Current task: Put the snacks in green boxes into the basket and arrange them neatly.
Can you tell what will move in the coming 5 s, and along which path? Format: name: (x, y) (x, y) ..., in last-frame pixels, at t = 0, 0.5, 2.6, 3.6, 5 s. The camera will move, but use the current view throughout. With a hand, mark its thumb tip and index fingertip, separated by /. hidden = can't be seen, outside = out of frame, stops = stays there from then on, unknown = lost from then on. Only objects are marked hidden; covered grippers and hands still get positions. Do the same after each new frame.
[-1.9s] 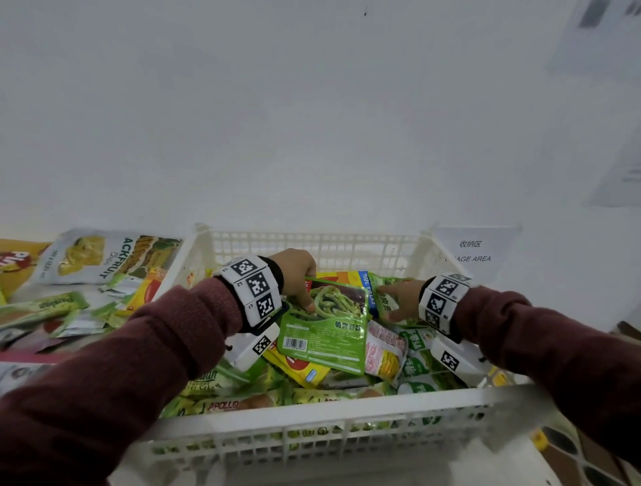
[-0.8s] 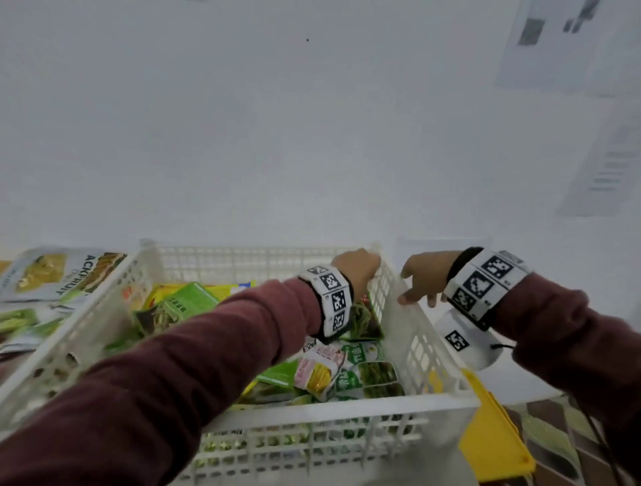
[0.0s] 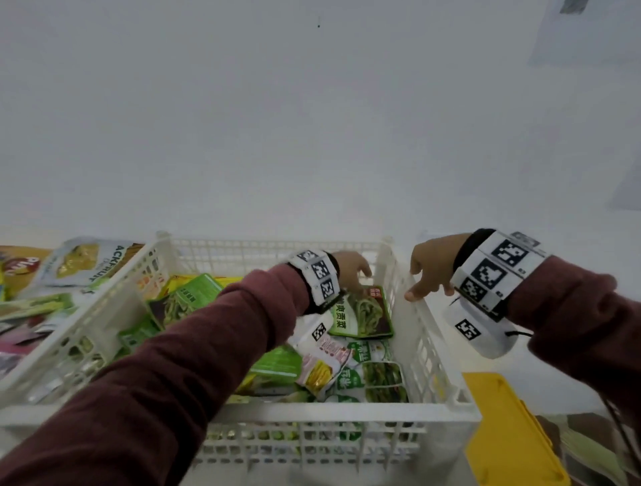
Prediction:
green vegetable snack packet: (187, 300) (205, 321) (338, 310) stops
green vegetable snack packet: (361, 313) (258, 339) (339, 372) stops
yellow Nabati wafer pack: (200, 378) (200, 378) (200, 378) (200, 378) (174, 355)
left hand: (362, 293)/(366, 274) (207, 296)/(210, 267) (272, 297)/(310, 293) (355, 275)/(369, 266) (182, 251)/(185, 231)
right hand: (398, 295)/(417, 275) (263, 321)/(262, 290) (363, 320)/(359, 310) (405, 311)/(425, 285) (193, 316)/(186, 290)

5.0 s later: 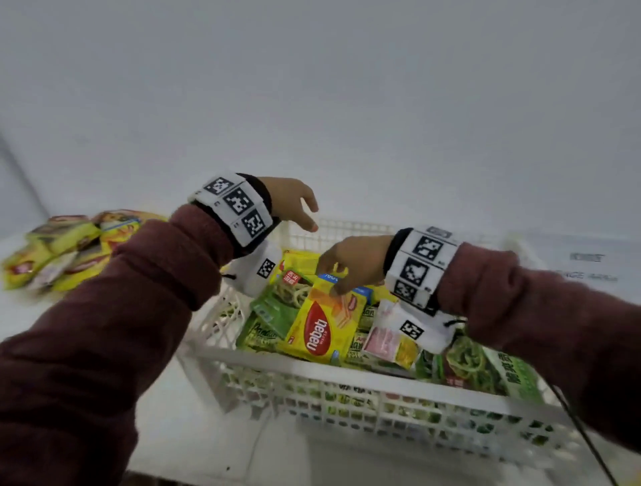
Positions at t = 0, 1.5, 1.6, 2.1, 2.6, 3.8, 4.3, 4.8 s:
green vegetable snack packet: (280, 304) (456, 261) hidden hidden hidden hidden hidden hidden
white and red Pops packet: (393, 343) (399, 336) (401, 329) (404, 277) (425, 290) (443, 342) stops
yellow Nabati wafer pack: (325, 323) hidden hidden (335, 323) (335, 323) (355, 261) (407, 239) (407, 266)
yellow Nabati wafer pack: (303, 264) (303, 264) (303, 264) (303, 264) (303, 264) (303, 264) (339, 275) (328, 265)
left hand: (318, 227)/(314, 209) (381, 354)/(399, 306) (390, 349)/(401, 300) (415, 274)/(413, 264) (417, 257)/(409, 271) (368, 233)/(369, 220) (316, 300)/(337, 262) (320, 242)/(330, 240)
right hand: (327, 289)/(314, 265) (462, 254)/(470, 252) (465, 279)/(459, 270) (469, 317)/(457, 288) (427, 279)/(440, 265) (373, 244)/(362, 207) (438, 240)/(445, 217) (431, 274)/(444, 228)

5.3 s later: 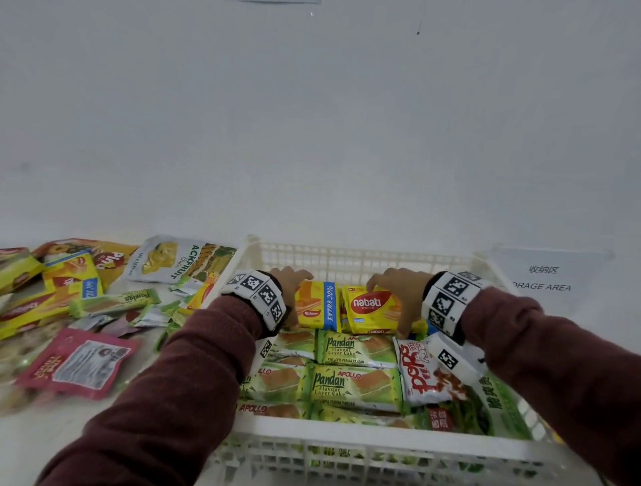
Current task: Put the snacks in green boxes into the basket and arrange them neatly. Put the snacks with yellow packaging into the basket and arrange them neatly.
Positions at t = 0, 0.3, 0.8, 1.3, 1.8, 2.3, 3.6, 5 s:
yellow Nabati wafer pack: (379, 309) (368, 301) (355, 300) (353, 299) (357, 298) (371, 300) stops
yellow Nabati wafer pack: (312, 305) (309, 299) (304, 297) (301, 296) (295, 297) hidden hidden hidden
yellow Nabati wafer pack: hidden hidden hidden hidden outside outside outside (59, 299)
yellow Nabati wafer pack: (40, 309) (40, 309) (40, 309) (40, 309) (40, 309) (40, 309) (47, 306) (119, 279)
yellow Nabati wafer pack: (69, 271) (69, 271) (69, 271) (69, 271) (69, 271) (69, 271) (69, 271) (71, 295)
left hand: (292, 329)/(309, 277) (284, 314)/(315, 271) (283, 318)/(308, 275) (284, 317)/(309, 276) (290, 317)/(308, 274) (334, 248)/(340, 214) outside (9, 278)/(27, 265)
right hand: (401, 337)/(369, 291) (381, 332)/(359, 287) (371, 334)/(349, 282) (368, 328)/(342, 280) (367, 326)/(343, 279) (352, 278)/(341, 259) outside/(13, 281) (69, 260)/(106, 247)

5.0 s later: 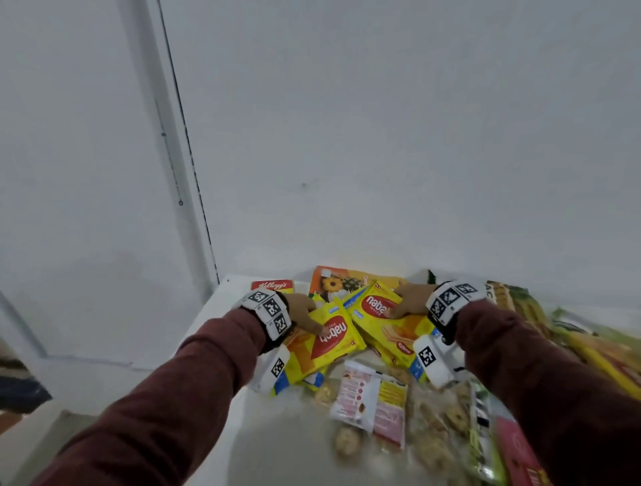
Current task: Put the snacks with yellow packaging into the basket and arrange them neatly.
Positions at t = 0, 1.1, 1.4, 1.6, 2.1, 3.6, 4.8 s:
yellow Nabati wafer pack: (320, 341) (498, 311) outside outside outside outside outside
yellow Nabati wafer pack: (312, 306) (557, 244) outside outside outside outside outside
yellow Nabati wafer pack: (389, 321) outside outside outside outside outside outside
yellow Nabati wafer pack: (386, 349) hidden hidden hidden hidden outside outside
left hand: (326, 327)/(311, 305) (543, 314)/(541, 289) outside outside outside outside outside
right hand: (382, 305)/(396, 286) outside outside outside outside outside outside

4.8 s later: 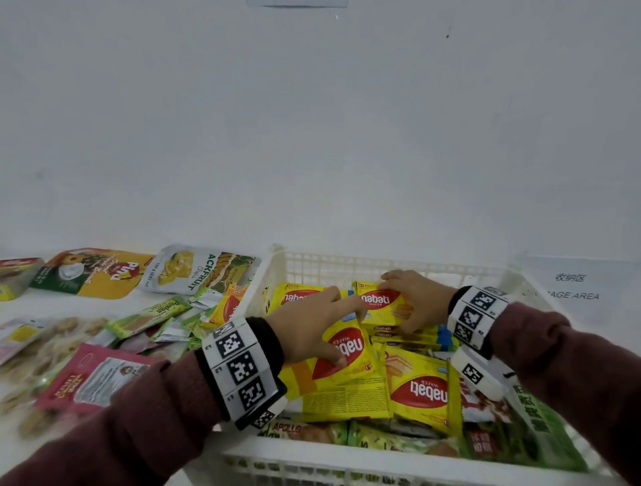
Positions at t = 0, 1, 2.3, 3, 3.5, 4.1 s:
yellow Nabati wafer pack: (333, 358) (361, 312) (335, 303) (325, 303) stops
yellow Nabati wafer pack: (339, 398) (339, 398) (339, 398) (342, 385) (347, 370) (356, 261)
yellow Nabati wafer pack: (419, 387) (419, 387) (419, 387) (423, 390) (428, 384) (427, 306)
left hand: (350, 360)/(364, 316) (324, 302)/(350, 264) (303, 322)/(334, 280) (361, 374)/(365, 334) (351, 361)/(360, 336) (352, 267)/(357, 243)
right hand: (394, 336)/(375, 285) (392, 328)/(383, 288) (401, 334)/(388, 287) (410, 358)/(434, 348) (403, 372)/(397, 345) (428, 296)/(407, 260)

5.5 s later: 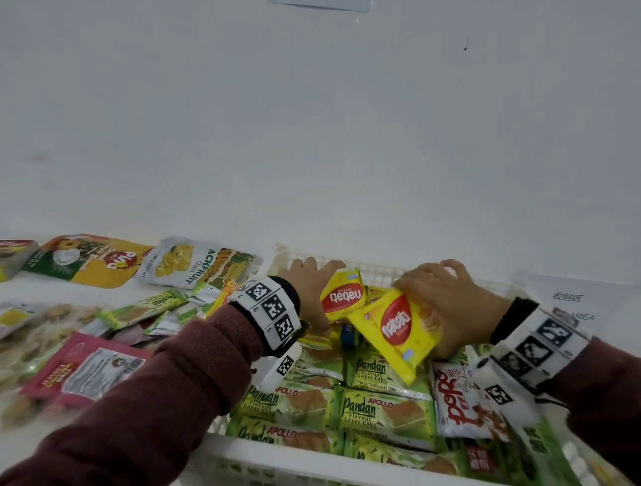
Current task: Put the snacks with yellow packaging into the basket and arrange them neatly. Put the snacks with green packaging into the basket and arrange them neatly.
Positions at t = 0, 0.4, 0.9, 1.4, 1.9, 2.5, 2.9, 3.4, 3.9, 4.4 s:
yellow Nabati wafer pack: (340, 296) (331, 269) (328, 322) (329, 327) (335, 308) (329, 298) (329, 295) (330, 295) (331, 295) (321, 297)
yellow Nabati wafer pack: (399, 327) (398, 308) (396, 306) (393, 305) (395, 304) (394, 302) (393, 301) (391, 300) (393, 301) (396, 307)
left hand: (326, 331)/(340, 263) (360, 268)/(329, 217) (327, 290)/(305, 290) (314, 327)/(352, 298) (316, 325)/(328, 278) (297, 315)/(337, 275) (319, 333)/(336, 276) (320, 332)/(344, 274) (326, 335)/(343, 272) (335, 278)/(346, 226)
right hand: (422, 359)/(390, 283) (399, 343)/(396, 289) (393, 342)/(396, 287) (403, 335)/(386, 289) (403, 329)/(387, 285) (409, 338)/(383, 289) (401, 340)/(382, 289) (401, 345)/(382, 289) (420, 352)/(395, 286) (418, 352)/(380, 283)

